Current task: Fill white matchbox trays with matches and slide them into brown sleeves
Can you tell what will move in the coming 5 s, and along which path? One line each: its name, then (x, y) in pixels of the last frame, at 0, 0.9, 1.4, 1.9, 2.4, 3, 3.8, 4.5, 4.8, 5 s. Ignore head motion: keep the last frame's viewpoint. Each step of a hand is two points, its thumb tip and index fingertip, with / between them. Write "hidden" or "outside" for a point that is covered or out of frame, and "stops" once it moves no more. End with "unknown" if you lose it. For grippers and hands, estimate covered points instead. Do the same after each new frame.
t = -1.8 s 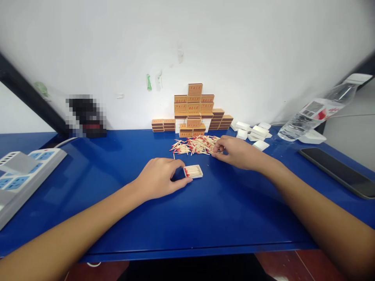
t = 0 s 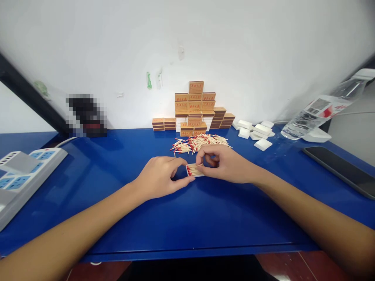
red-tipped match: hidden hidden hidden (196, 150) (194, 167) hidden hidden hidden hidden hidden
red-tipped match: hidden hidden hidden hidden hidden hidden (215, 155) (212, 152) (197, 164) (193, 167)
right hand: (199, 169)/(200, 168) (200, 170)/(202, 173) (194, 149)/(202, 153) (203, 152)/(205, 155) (201, 169)/(203, 171) (222, 142)/(228, 145) (219, 157)/(222, 157) (214, 153)/(219, 156) (204, 164)/(210, 166) (199, 169)/(202, 172)

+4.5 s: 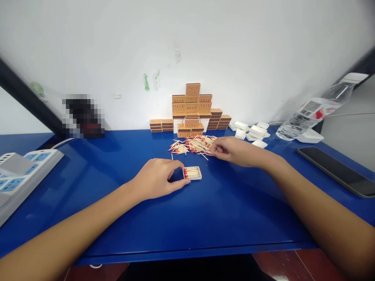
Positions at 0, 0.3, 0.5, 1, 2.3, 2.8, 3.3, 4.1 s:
red-tipped match: (208, 153) (194, 164) (189, 168) (191, 168) hidden hidden hidden hidden
right hand: (211, 154)/(215, 156) (200, 164)/(206, 167) (195, 170)/(198, 172) (201, 170)/(204, 173) (197, 174)/(202, 177) (200, 173)/(203, 175) (204, 174)/(203, 176) (201, 178)/(201, 171)

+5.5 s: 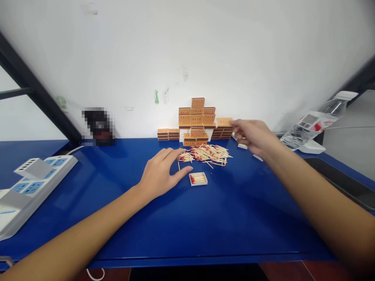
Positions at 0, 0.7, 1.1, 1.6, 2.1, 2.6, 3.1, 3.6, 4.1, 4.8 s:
brown matchbox sleeve: (224, 123) (184, 150) (184, 151) (182, 149) (183, 150) (185, 153) stops
red-tipped match: (209, 165) (206, 165) (206, 166) (198, 175) hidden hidden hidden hidden hidden hidden
red-tipped match: hidden hidden hidden hidden hidden (217, 164) (199, 173) (198, 174) (197, 174) hidden
left hand: (191, 167)/(186, 151) (184, 159)/(182, 148) (185, 160)/(183, 148) (181, 158)/(180, 146) (183, 158)/(181, 146) stops
right hand: (229, 122)/(230, 128) (208, 166)/(215, 168) (208, 163)/(210, 166) (201, 172)/(203, 175) (203, 171)/(204, 175) (219, 166)/(224, 167) (203, 173)/(207, 176) (201, 173)/(203, 176) (199, 173)/(201, 176) (208, 199)/(209, 197)

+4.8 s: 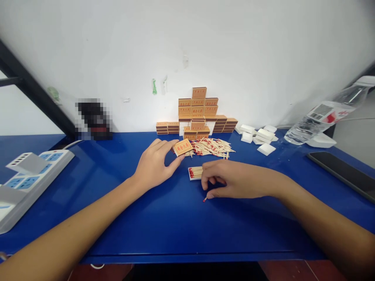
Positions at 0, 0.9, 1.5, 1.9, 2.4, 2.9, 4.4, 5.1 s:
white matchbox tray: (196, 173) (197, 173) (204, 157) (204, 153) (204, 147) (203, 146) (201, 151) hidden
brown matchbox sleeve: (183, 148) (183, 149) (186, 158) (186, 153) (186, 150) (184, 148) (183, 146) (194, 151)
left hand: (183, 156)/(181, 141) (182, 156)/(182, 142) (184, 164)/(191, 149) (185, 162)/(189, 147) (185, 157)/(190, 145) (183, 155)/(187, 141) (178, 147)/(186, 137) (194, 163)/(193, 142)
right hand: (207, 196)/(208, 193) (203, 182)/(201, 171) (207, 164)/(203, 153) (208, 158)/(202, 147) (206, 151)/(202, 145) (205, 149)/(202, 143) (207, 156)/(193, 148) (196, 159)/(193, 130)

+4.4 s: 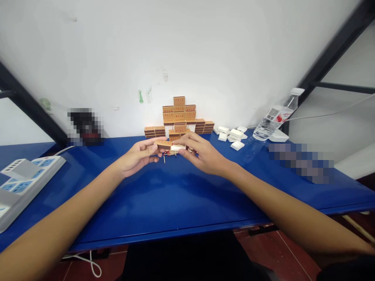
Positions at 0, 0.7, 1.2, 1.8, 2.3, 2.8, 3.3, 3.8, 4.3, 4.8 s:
brown matchbox sleeve: (164, 145) (173, 148) (173, 149) stops
left hand: (159, 146)/(167, 138) (172, 158)/(173, 142) (173, 158)/(171, 142) stops
right hand: (181, 151)/(171, 146) (173, 153)/(171, 132) (314, 164)/(320, 152) (302, 175)/(303, 165) (289, 170)/(315, 162) (271, 170)/(296, 161) (271, 168)/(271, 160) (273, 169)/(279, 161) (281, 168)/(285, 167) (285, 170)/(291, 165)

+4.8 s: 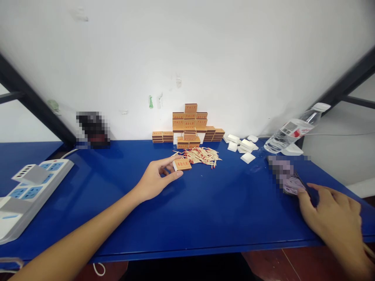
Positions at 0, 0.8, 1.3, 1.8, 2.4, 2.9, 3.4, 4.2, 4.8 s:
right hand: (299, 191)/(305, 184) (287, 187)/(304, 182) (289, 189)/(293, 178) (293, 189)/(297, 181) (289, 189)/(295, 178) (288, 189)/(291, 180) unknown

